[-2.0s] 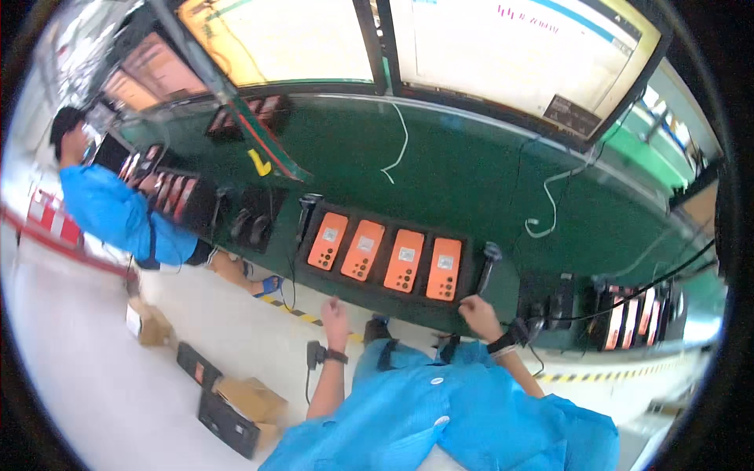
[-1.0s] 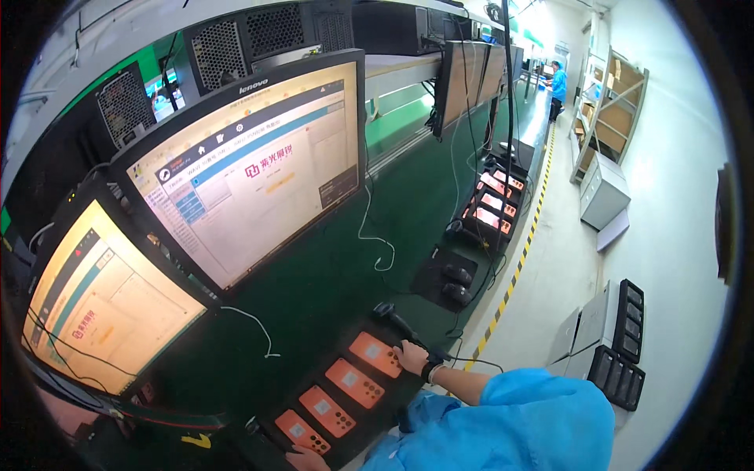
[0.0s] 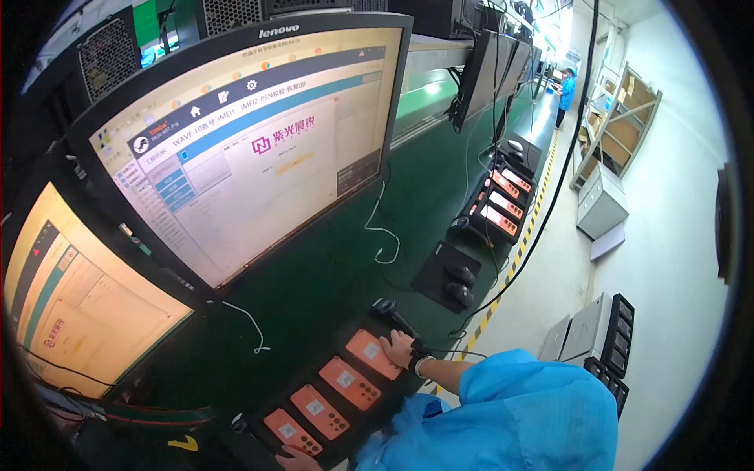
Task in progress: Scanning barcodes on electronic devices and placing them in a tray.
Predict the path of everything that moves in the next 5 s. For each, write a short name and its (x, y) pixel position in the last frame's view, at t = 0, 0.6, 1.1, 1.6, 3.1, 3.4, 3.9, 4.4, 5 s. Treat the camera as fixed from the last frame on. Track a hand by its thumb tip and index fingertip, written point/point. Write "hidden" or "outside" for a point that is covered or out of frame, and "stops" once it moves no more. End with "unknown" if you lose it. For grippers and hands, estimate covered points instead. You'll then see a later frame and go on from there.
black foam tray of phones: (132, 400) (132, 400) (132, 400) (132, 400) (161, 362) (192, 351) (303, 369) (330, 396) (330, 396)
orange phone: (134, 392) (134, 392) (134, 392) (134, 392) hidden (223, 319) (350, 320) (374, 350) (374, 350)
orange phone: hidden hidden hidden hidden hidden (165, 370) (254, 403) (282, 429) (282, 429)
black barcode scanner: (392, 316) (392, 316) (392, 316) (392, 316) hidden hidden hidden (398, 305) (394, 343)
left hand: (284, 446)/(276, 454) (282, 442)/(274, 450) (288, 438)/(287, 444) (288, 441)/(285, 447) outside outside (271, 442)/(282, 422) (310, 434)/(308, 443) (372, 346)/(340, 326)
right hand: (382, 339)/(393, 339) (381, 336)/(393, 335) (390, 330)/(401, 330) (388, 328)/(400, 326) (187, 339)/(197, 330) (256, 313)/(257, 308) (413, 316)/(403, 311) (401, 308)/(406, 298) (403, 354)/(407, 356)

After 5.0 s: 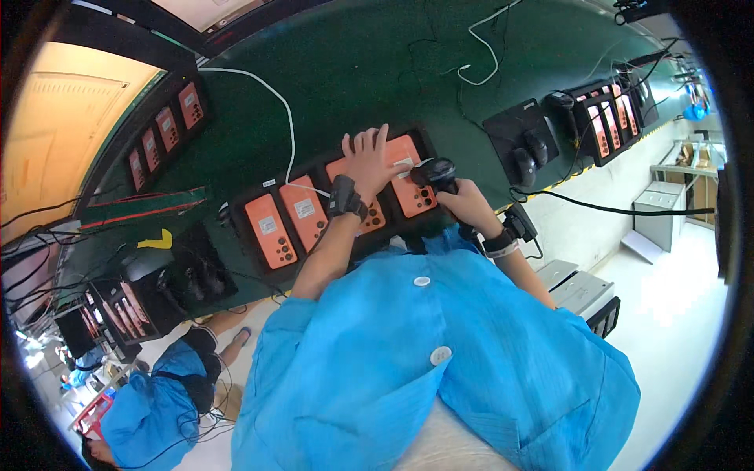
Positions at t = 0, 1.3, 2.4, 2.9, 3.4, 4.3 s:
orange phone: (409, 174) (409, 174) (421, 197) (415, 181) (399, 165) (399, 165)
black barcode scanner: (438, 179) (440, 133) stops
black barcode scanner: (227, 221) (227, 221) (227, 221) (227, 221) (238, 215) (259, 256)
white USB cable: (481, 41) (490, 55) (474, 91) (460, 70) (441, 70) (441, 70)
white USB cable: (284, 106) (284, 106) (284, 106) (284, 106) (281, 111) (253, 131)
left hand: (409, 166)/(384, 126) (401, 158)/(382, 145) (426, 196)/(419, 182) (317, 205)/(310, 199) (242, 222)/(242, 222) (274, 266)/(275, 270)
right hand: (440, 196)/(442, 199) (488, 92)/(478, 92) (428, 178)/(422, 172) (408, 159)/(401, 138) (316, 200)/(314, 186) (285, 210)/(285, 196)

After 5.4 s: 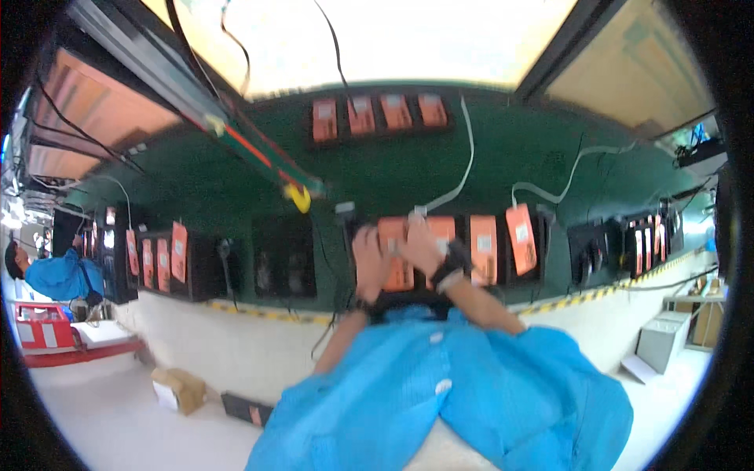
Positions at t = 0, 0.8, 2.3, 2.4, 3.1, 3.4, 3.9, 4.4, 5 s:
orange phone: (395, 253) (399, 258) (397, 269) (399, 268) (401, 234) stops
white USB cable: (469, 159) (487, 168) (474, 177) (476, 174) (444, 140) stops
left hand: (382, 245)/(372, 227) (399, 236)/(389, 223) (398, 260)/(394, 250) (398, 259)/(395, 250) (456, 260)/(451, 251) (561, 333)/(559, 331) (621, 287)/(618, 287) (623, 257)/(619, 257) (619, 265)/(617, 263)
right hand: (397, 240)/(407, 224) (417, 252)/(419, 239) (403, 252)/(399, 247) (403, 252)/(399, 247) (537, 331)/(532, 327) (561, 344)/(554, 342) (605, 320)/(598, 320) (667, 265)/(664, 265) (668, 230)/(673, 224)

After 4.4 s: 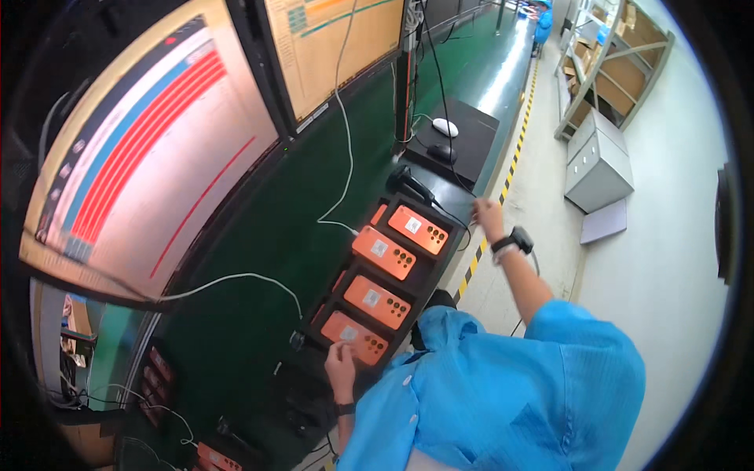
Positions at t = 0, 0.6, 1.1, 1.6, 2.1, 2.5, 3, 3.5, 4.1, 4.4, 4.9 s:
white USB cable: (349, 147) (349, 147) (349, 147) (349, 147) (349, 147) (349, 147) (359, 178) (418, 102) (443, 153) (365, 114) (361, 106)
black barcode scanner: (411, 186) (411, 186) (411, 186) (411, 186) (411, 186) (411, 186) (411, 186) (411, 178) (397, 275) (388, 288) (382, 283)
left hand: (345, 347)/(347, 345) (360, 349)/(342, 365) (357, 348)/(341, 360) (359, 348)/(342, 360) (353, 357)/(337, 370) (370, 307)/(352, 314) (363, 301)/(340, 301) (375, 293)/(335, 278) (372, 289)/(332, 279) (368, 301)/(335, 286) (367, 300)/(334, 285)
right hand: (476, 202)/(472, 205) (445, 149)/(443, 132) (441, 140)/(432, 129) (447, 139)/(438, 126) (448, 132)/(447, 123) (409, 222)/(397, 216) (356, 248)/(361, 249) (411, 191)/(421, 176) (422, 288)/(407, 267) (410, 304)/(399, 286) (405, 300)/(401, 285)

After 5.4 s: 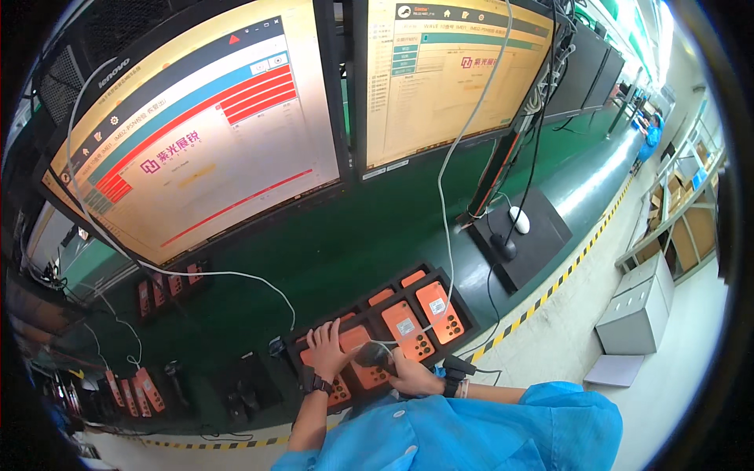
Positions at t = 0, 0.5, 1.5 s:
white USB cable: (442, 183) (514, 160) (401, 268)
black barcode scanner: (376, 357) (461, 264) (441, 268)
left hand: (363, 348)/(336, 320) (360, 351)/(343, 341) (375, 352)/(360, 342)
right hand: (391, 377)/(393, 361) (463, 283)/(471, 265) (370, 342)/(367, 338)

